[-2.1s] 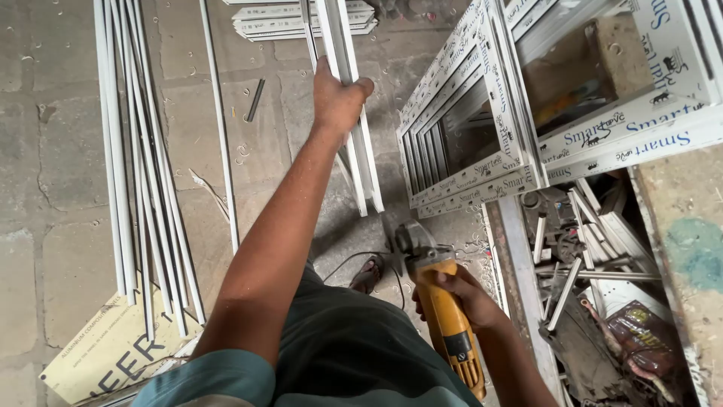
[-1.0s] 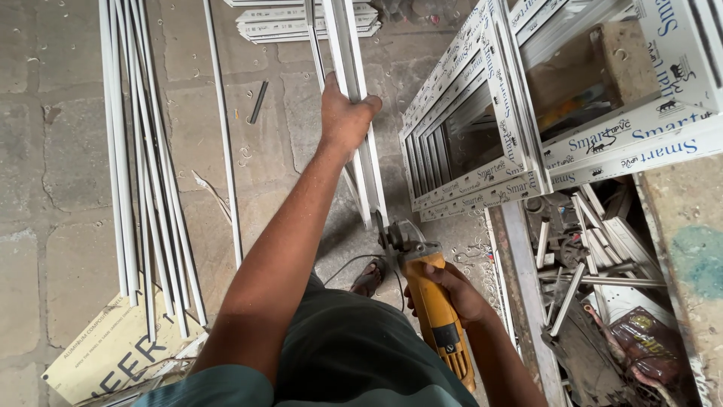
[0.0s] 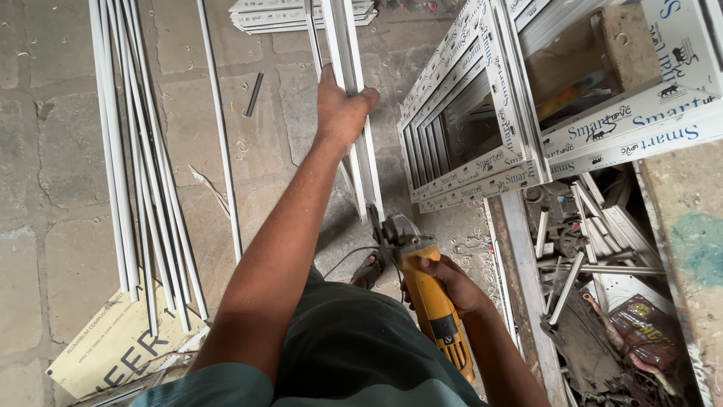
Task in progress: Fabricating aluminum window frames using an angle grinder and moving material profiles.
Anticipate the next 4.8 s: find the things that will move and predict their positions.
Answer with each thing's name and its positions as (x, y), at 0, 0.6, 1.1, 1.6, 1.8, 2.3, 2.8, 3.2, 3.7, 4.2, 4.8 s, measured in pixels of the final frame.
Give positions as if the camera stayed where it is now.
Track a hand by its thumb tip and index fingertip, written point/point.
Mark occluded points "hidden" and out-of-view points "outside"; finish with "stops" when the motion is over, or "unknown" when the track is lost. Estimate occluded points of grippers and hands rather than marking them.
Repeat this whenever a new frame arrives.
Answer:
yellow angle grinder: (429, 292) (429, 292) (429, 293) (431, 291) (436, 290) (438, 292) (437, 282) (436, 271) (460, 288) (468, 303) (461, 268)
large white window frame: (348, 70) (347, 72) (348, 73) (347, 69) (347, 67) (342, 65) (331, 45) (332, 24) outside (314, 17) (321, 55)
left hand: (371, 93)/(354, 71) (371, 93)/(353, 73) (372, 94)/(353, 73) (371, 94)/(352, 73) (372, 94)/(351, 71) (368, 90)/(349, 67) (371, 85)/(349, 56) (370, 93)/(349, 70) (357, 40)/(339, 18) (344, 39)/(327, 30) (351, 29)/(343, 29)
right hand: (423, 263)/(406, 266) (420, 263)/(404, 270) (420, 264)/(405, 269) (420, 263)/(407, 262) (422, 259)/(410, 262) (431, 256)/(415, 259) (434, 256)/(417, 253) (448, 228)/(429, 225) (471, 270)/(448, 263) (469, 286)/(451, 281) (449, 275)/(467, 238)

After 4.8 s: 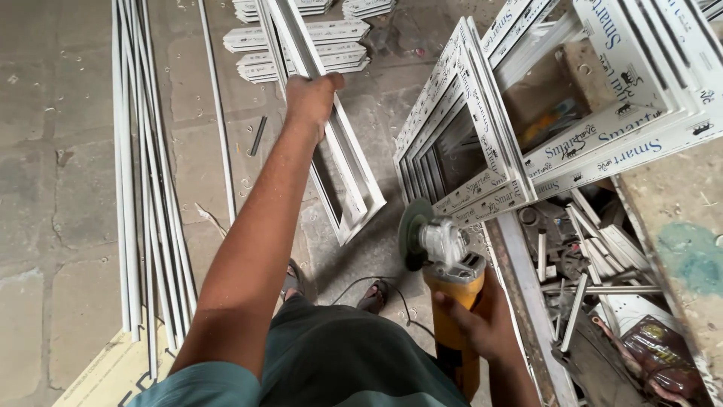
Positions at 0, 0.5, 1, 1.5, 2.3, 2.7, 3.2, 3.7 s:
yellow angle grinder: (452, 288) (451, 268) (446, 270) (450, 271) (432, 289) (450, 309) (436, 303) (448, 314)
large white window frame: (314, 102) (324, 91) (319, 92) (314, 87) (310, 89) (314, 90) (327, 86) (327, 84)
left hand: (340, 79)/(333, 80) (351, 79)/(349, 81) (349, 78)/(342, 82) (341, 75)/(335, 78) (336, 79)/(326, 82) (344, 79)/(336, 84) (359, 79)/(348, 84) (361, 81)/(345, 84)
right hand: (440, 295)/(456, 260) (427, 285)/(461, 263) (418, 283)/(458, 267) (436, 267)/(451, 239) (423, 287)/(420, 253) (452, 306)/(430, 282) (443, 285)/(409, 278) (465, 297)/(424, 298)

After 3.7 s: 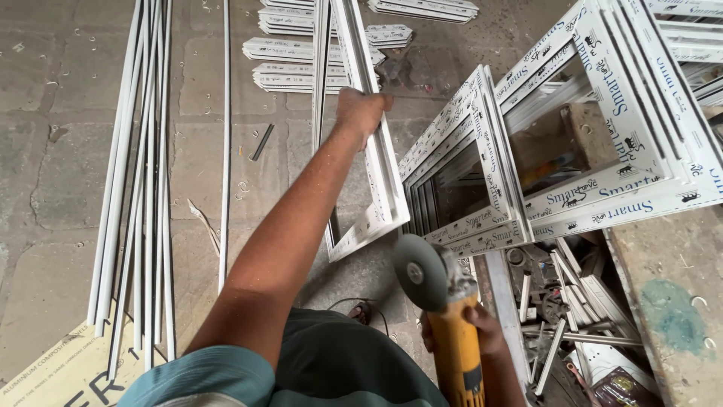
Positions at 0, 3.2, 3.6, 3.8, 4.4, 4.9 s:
yellow angle grinder: (452, 328) outside outside outside outside outside
large white window frame: (356, 102) hidden (236, 159) (358, 129) (469, 155) (540, 207)
right hand: (470, 312)/(430, 312) outside/(465, 404) outside/(468, 402) outside outside outside

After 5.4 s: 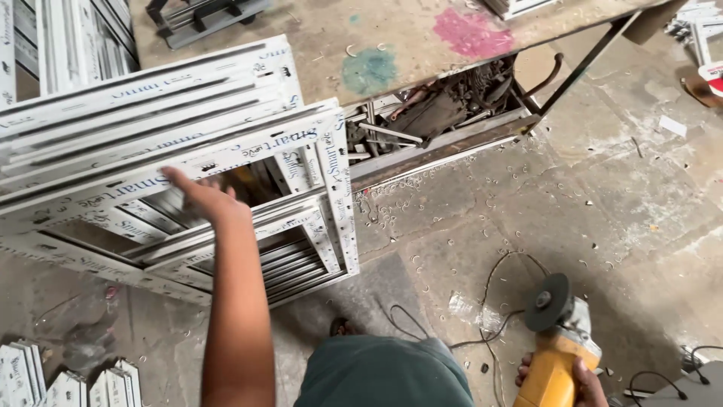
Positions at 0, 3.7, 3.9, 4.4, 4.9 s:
yellow angle grinder: (558, 360) hidden (719, 383) (600, 249) (523, 245)
large white window frame: (198, 170) (223, 168) stops
smaller white window frame: hidden (486, 304) (393, 310) (329, 333) (287, 329)
left hand: (175, 170)/(187, 182) (460, 364)/(428, 316) (384, 361)/(363, 323) (351, 340)/(325, 312) (339, 300)/(318, 284)
right hand: (586, 363)/(544, 347) outside outside/(699, 348) (604, 240)/(577, 227) (514, 254)/(509, 237)

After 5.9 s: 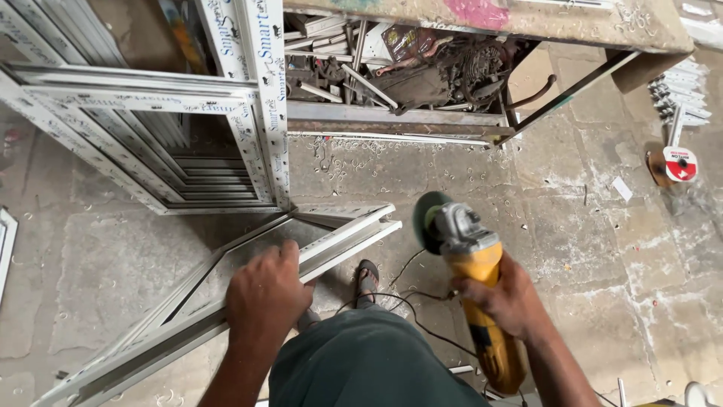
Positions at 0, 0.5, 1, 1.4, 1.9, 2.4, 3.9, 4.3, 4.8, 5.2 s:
yellow angle grinder: (477, 280) (459, 267) (459, 251) (458, 257) (399, 202) (379, 221) (382, 244) (355, 222) (236, 299) (187, 326)
smaller white window frame: (232, 294) (233, 299) (217, 298) (112, 312) outside (214, 404) outside outside outside outside
left hand: (306, 285)/(286, 261) (309, 294)/(292, 269) (275, 300)/(263, 279) (116, 333)/(93, 314) (218, 371)/(190, 368) (297, 379)/(266, 374) (323, 369)/(296, 367) outside outside outside
right hand: (457, 284)/(469, 254) (436, 272)/(452, 238) (440, 249)/(450, 225) (448, 250)/(445, 240) (400, 184)/(376, 194) (355, 214)/(353, 225) (360, 247)/(365, 253) (342, 225)/(341, 232) (247, 322)/(214, 299) (191, 352)/(158, 329)

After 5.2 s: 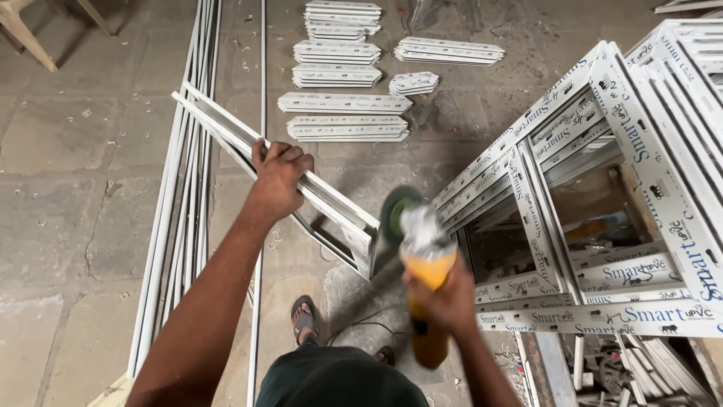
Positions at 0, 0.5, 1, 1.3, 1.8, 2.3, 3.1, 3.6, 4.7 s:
yellow angle grinder: (427, 271) (443, 271) (424, 292) (454, 267) (468, 350) (461, 384) (451, 391) (445, 391) (443, 391)
smaller white window frame: (288, 181) (294, 179) (291, 177) (289, 171) (339, 146) (366, 155) (384, 169) (381, 169) (380, 175)
left hand: (297, 184)/(307, 171) (313, 179)/(317, 166) (314, 182)/(317, 163) (278, 166)/(268, 161) (365, 143)/(356, 147) (389, 169)/(384, 164) (407, 192)/(389, 176) (405, 193)/(386, 178) (403, 195)/(388, 182)
right hand: (409, 274)/(426, 252) (423, 293)/(434, 268) (408, 311)/(429, 284) (439, 265)/(450, 247) (470, 332)/(459, 325) (467, 365)/(442, 352) (451, 361)/(428, 360) (446, 361)/(427, 358) (442, 361)/(423, 358)

